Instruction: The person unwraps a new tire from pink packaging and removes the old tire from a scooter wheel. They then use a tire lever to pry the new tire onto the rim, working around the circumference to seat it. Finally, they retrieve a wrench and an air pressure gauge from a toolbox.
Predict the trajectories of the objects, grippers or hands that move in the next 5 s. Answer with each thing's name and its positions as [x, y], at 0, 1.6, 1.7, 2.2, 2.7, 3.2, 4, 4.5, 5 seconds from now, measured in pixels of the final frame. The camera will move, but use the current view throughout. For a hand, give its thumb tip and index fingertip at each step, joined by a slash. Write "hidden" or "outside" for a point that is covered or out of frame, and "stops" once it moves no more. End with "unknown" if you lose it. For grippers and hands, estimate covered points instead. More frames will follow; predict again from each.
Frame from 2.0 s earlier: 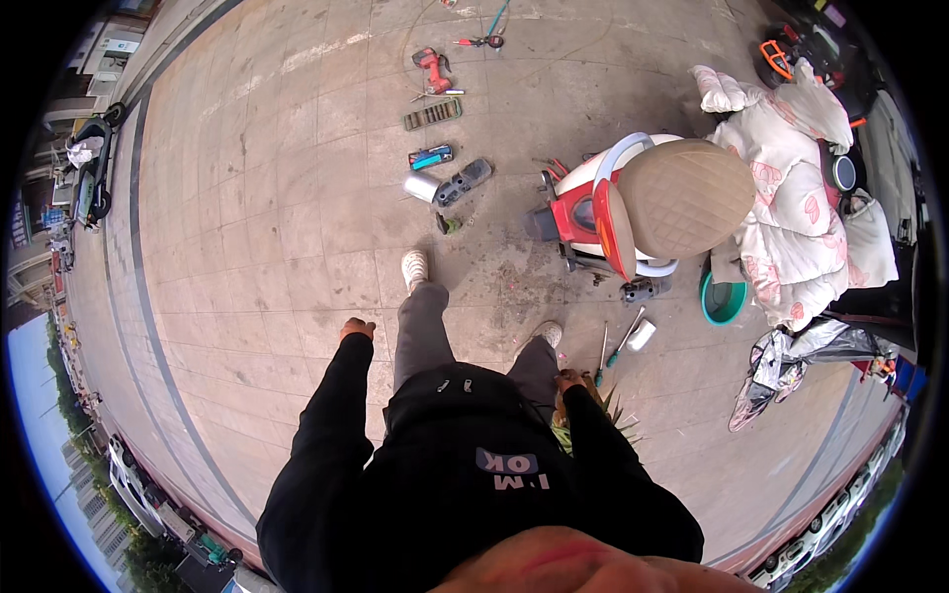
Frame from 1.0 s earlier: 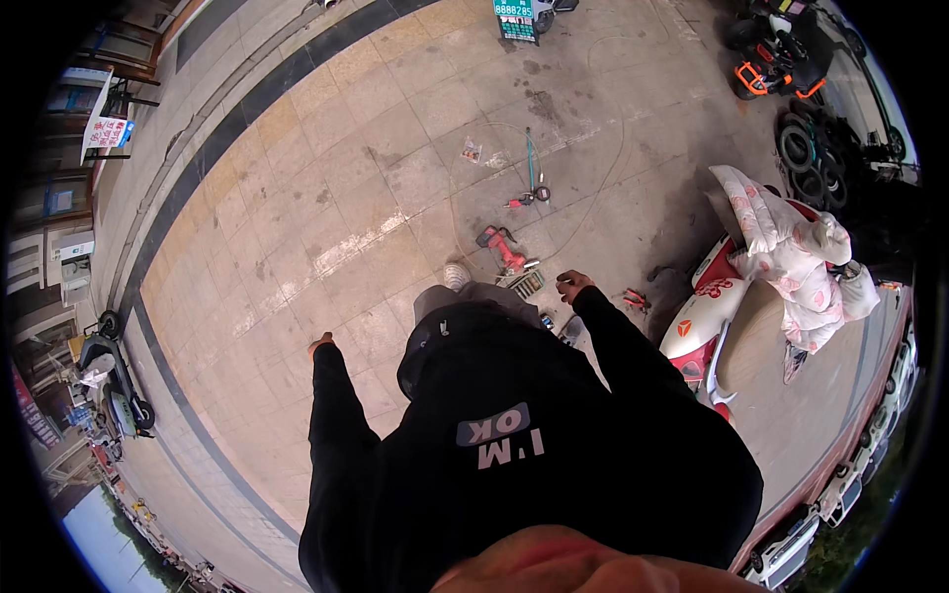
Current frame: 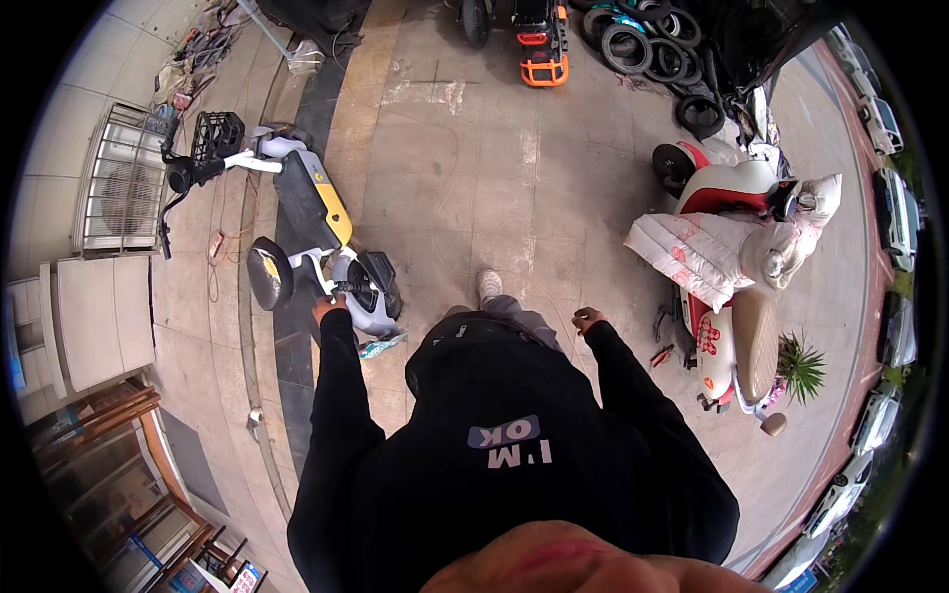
left hand: [340, 295]/[329, 300] outside outside outside outside outside outside outside outside
right hand: [572, 320]/[575, 317] outside outside outside outside outside outside outside outside

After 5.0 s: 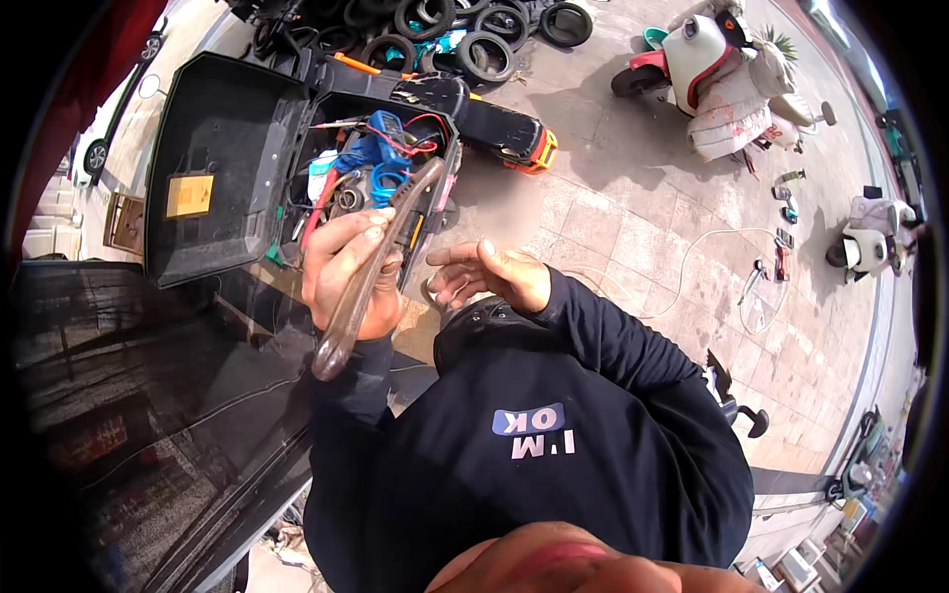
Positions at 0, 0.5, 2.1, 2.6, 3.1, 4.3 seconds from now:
large adjustable wrench: [378, 267] [763, 325] [817, 292] [832, 275] [860, 224] [861, 162]
left hand: [399, 258]/[372, 229] [724, 281]/[739, 272] unknown
right hand: [483, 240]/[433, 261] [767, 305]/[756, 301] [820, 288]/[811, 296] [837, 268]/[830, 276] [865, 219]/[859, 229] [865, 155]/[864, 166]

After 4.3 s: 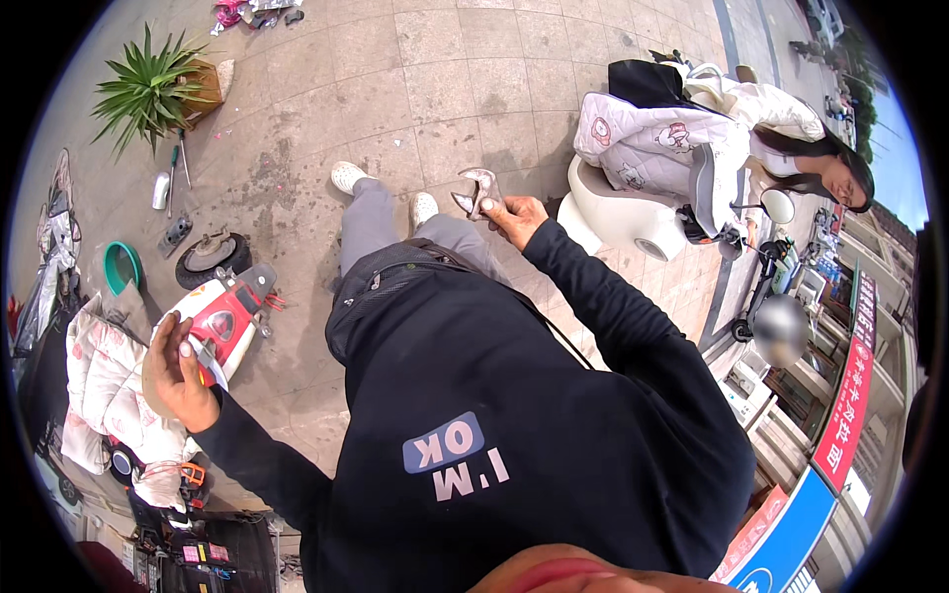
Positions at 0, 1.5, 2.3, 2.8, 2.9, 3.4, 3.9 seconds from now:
large adjustable wrench: [489, 200] [158, 218] [167, 281] [227, 198] [243, 183] [266, 212] [266, 212]
left hand: [180, 344]/[166, 321] [75, 266]/[88, 241] [152, 372]/[145, 345] [291, 258]/[295, 241] [320, 213]/[326, 198] [452, 144]/[456, 136] [507, 171]/[510, 162]
right hand: [481, 205]/[494, 227] [98, 232]/[129, 215] [134, 266]/[149, 253] [212, 186]/[209, 185] [238, 174]/[234, 190] [223, 147]/[219, 145] [337, 262]/[335, 258]

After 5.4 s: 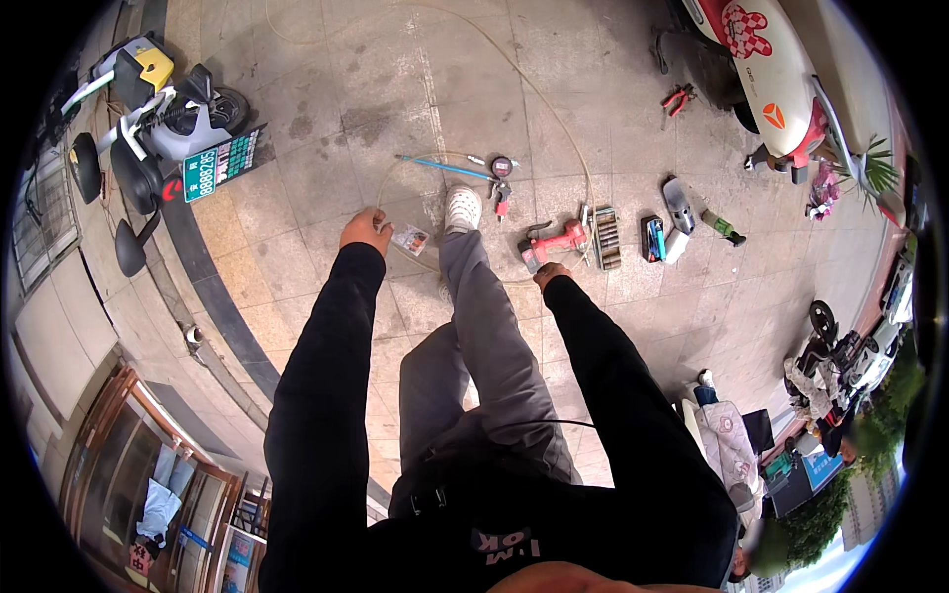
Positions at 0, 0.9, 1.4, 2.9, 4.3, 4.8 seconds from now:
tire pressure gauge with blue tube: [501, 169] [484, 182] [550, 335] [715, 562] [817, 370] [826, 344]
thin yellowish air hose: [552, 111] [599, 178] [610, 170] hidden hidden hidden
left hand: [392, 225]/[382, 217] [446, 170]/[445, 162] [352, 222]/[347, 223] [678, 543]/[677, 534] [761, 303]/[751, 299] [886, 249]/[883, 243]
right hand: [537, 274]/[543, 271] [483, 211]/[491, 200] [520, 359]/[519, 349] [705, 566]/[717, 553] [813, 372]/[820, 365] [817, 344]/[820, 342]

